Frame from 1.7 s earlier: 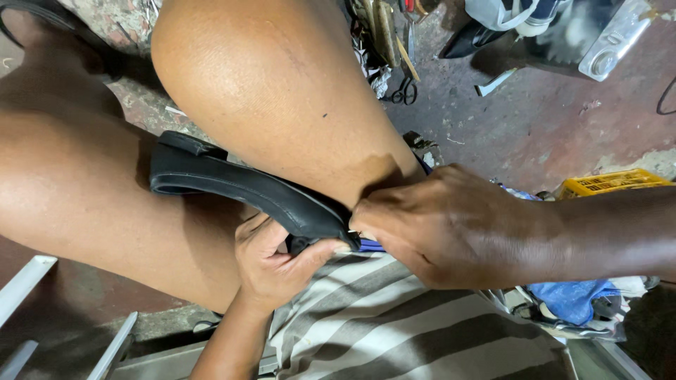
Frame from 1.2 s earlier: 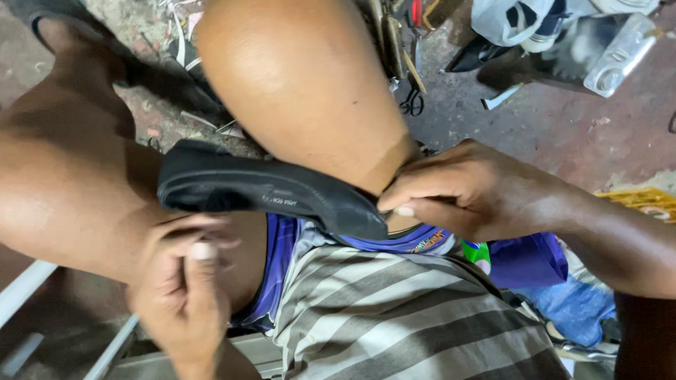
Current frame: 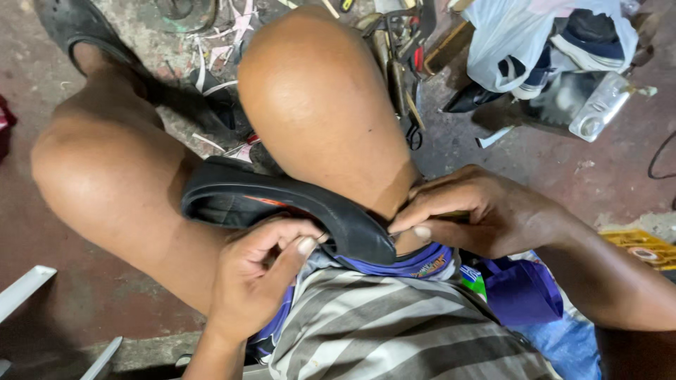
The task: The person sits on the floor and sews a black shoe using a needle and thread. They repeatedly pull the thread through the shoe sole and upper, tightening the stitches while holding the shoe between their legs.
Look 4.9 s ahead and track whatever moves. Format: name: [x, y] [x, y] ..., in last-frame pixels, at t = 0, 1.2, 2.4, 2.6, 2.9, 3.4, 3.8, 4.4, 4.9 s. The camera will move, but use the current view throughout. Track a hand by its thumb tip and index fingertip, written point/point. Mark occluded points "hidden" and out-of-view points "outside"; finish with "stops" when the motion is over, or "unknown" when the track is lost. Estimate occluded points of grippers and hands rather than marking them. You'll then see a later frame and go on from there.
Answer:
black flat shoe: [287, 203] [276, 206] [275, 206] [274, 207] [274, 206] [290, 214] [293, 211] [288, 215] [292, 211]
wooden-handled sewing awl: [399, 232] [384, 245] [403, 232] [407, 229] [407, 242] [408, 263] [409, 282] [466, 259] hidden
black thread: hidden hidden [383, 233] [384, 240] [390, 238] [399, 257] [388, 276] [407, 258] [400, 233]
left hand: [306, 244]/[310, 240] [324, 246]/[334, 246] [323, 252]/[326, 245] [306, 243]/[309, 241] [286, 253]/[279, 243] [375, 273]/[383, 251] [354, 273]/[351, 250] [390, 307]/[395, 244] [398, 316]/[395, 217]
right hand: [421, 231]/[395, 226] [430, 272]/[390, 239] [383, 254]/[422, 223] [397, 260]/[421, 226] [414, 230]/[442, 219] [402, 272]/[416, 250] [371, 288]/[368, 272] [426, 289]/[426, 287] [533, 118]/[532, 118]

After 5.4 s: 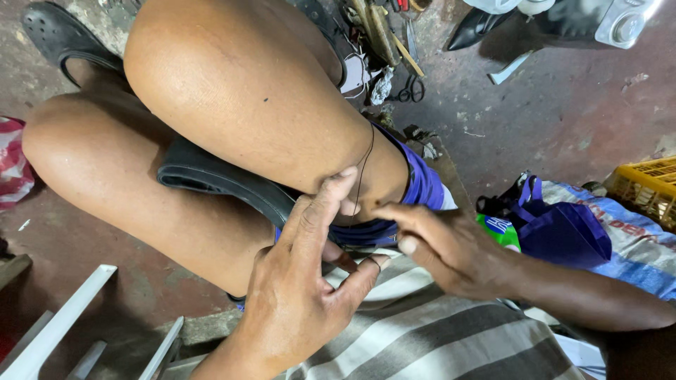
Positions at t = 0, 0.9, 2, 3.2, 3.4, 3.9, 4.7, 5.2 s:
black flat shoe: [249, 190] [287, 221] [290, 205] [290, 220] [292, 220] [289, 221] [294, 230] [280, 216]
wooden-handled sewing awl: hidden [394, 249] [400, 240] [433, 225] [440, 222] [419, 220] [390, 216] [377, 225]
black thread: [363, 174] [380, 197] [389, 200] [379, 196] [385, 200] [399, 189] [402, 182] [373, 180]
left hand: [374, 267]/[342, 167] [318, 269]/[323, 250] [310, 247]/[300, 234] [275, 263]/[270, 277] [278, 259]/[292, 260] [324, 259]/[324, 239] [318, 268]/[311, 262] [335, 278]/[329, 256]
right hand: [408, 243]/[381, 207] [362, 300]/[346, 236] [372, 275]/[364, 225] [390, 273]/[402, 259] [398, 255]/[395, 236] [397, 256]/[406, 254] [375, 224]/[387, 240] [383, 226]/[358, 255]

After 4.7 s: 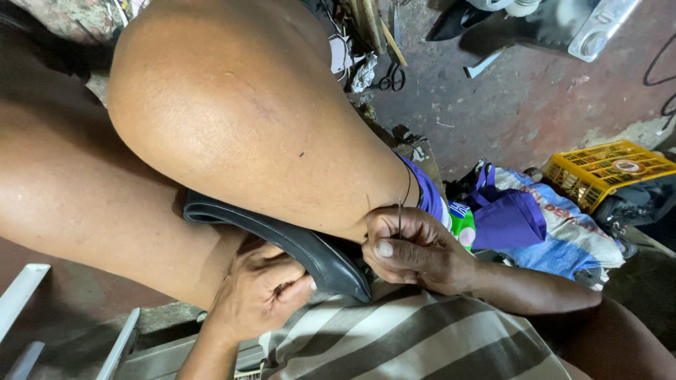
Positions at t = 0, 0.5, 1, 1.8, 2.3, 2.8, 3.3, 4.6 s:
black flat shoe: [283, 236] [270, 227] [278, 262] [268, 260] [266, 254] [264, 237] [265, 224] [271, 232]
wooden-handled sewing awl: [399, 232] [395, 252] [371, 285] [335, 335] [343, 321] [361, 264] [365, 258] [385, 264]
black thread: [408, 190] [391, 201] [387, 219] [399, 208] [392, 209] [374, 199] [379, 202] [368, 195]
left hand: [312, 278]/[304, 272] [334, 293]/[327, 270] [289, 346]/[294, 297] [295, 345]/[301, 291] [314, 335]/[315, 299] [344, 292]/[337, 272] [353, 269]/[338, 250] [195, 286]/[197, 284]
right hand: [384, 242]/[393, 256] [405, 257]/[372, 283] [458, 231]/[443, 210] [378, 326]/[341, 330] [388, 317]/[351, 314] [416, 273]/[366, 260] [414, 266]/[366, 247] [400, 270]/[369, 262]

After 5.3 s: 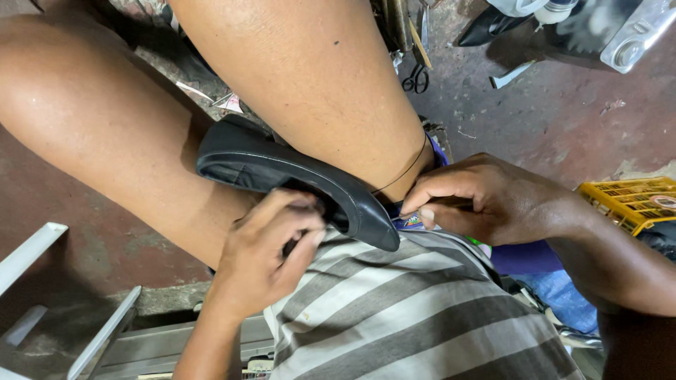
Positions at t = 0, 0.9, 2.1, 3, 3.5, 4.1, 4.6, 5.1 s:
black flat shoe: [301, 177] [291, 185] [291, 188] [294, 171] [304, 176] [301, 167] [290, 174] [291, 168]
wooden-handled sewing awl: [412, 216] [384, 234] hidden hidden [409, 228] [401, 238] [439, 227] hidden
black thread: [407, 171] [394, 172] [392, 172] [394, 162] [403, 164] [405, 163] [412, 187] [412, 181]
left hand: [314, 240]/[312, 233] [330, 234]/[338, 224] [333, 233]/[337, 230] [387, 235]/[385, 215] [387, 246]/[390, 223] [349, 242]/[360, 208] [371, 272]/[388, 190] [379, 282]/[386, 176]
right hand: [425, 216]/[405, 213] [413, 245]/[386, 223] [387, 242]/[417, 220] [406, 235]/[427, 213] [402, 250]/[421, 226] [384, 255]/[383, 246] [408, 255]/[405, 250] [566, 74]/[568, 61]

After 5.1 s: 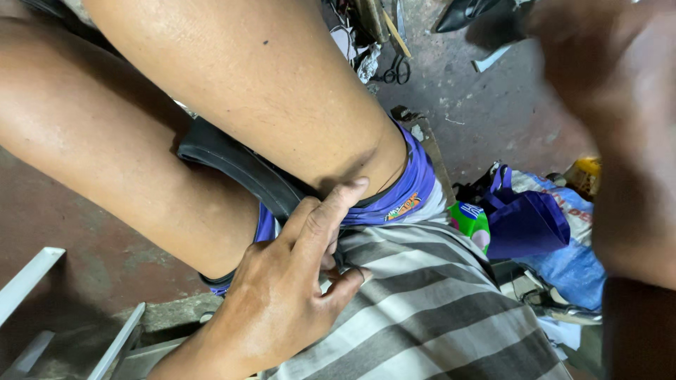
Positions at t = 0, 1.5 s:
black flat shoe: [259, 179] [290, 201]
black thread: [389, 179] [381, 216]
left hand: [359, 283]/[353, 178] [324, 242]/[322, 229]
right hand: [537, 55]/[539, 40] [360, 271]/[332, 204]

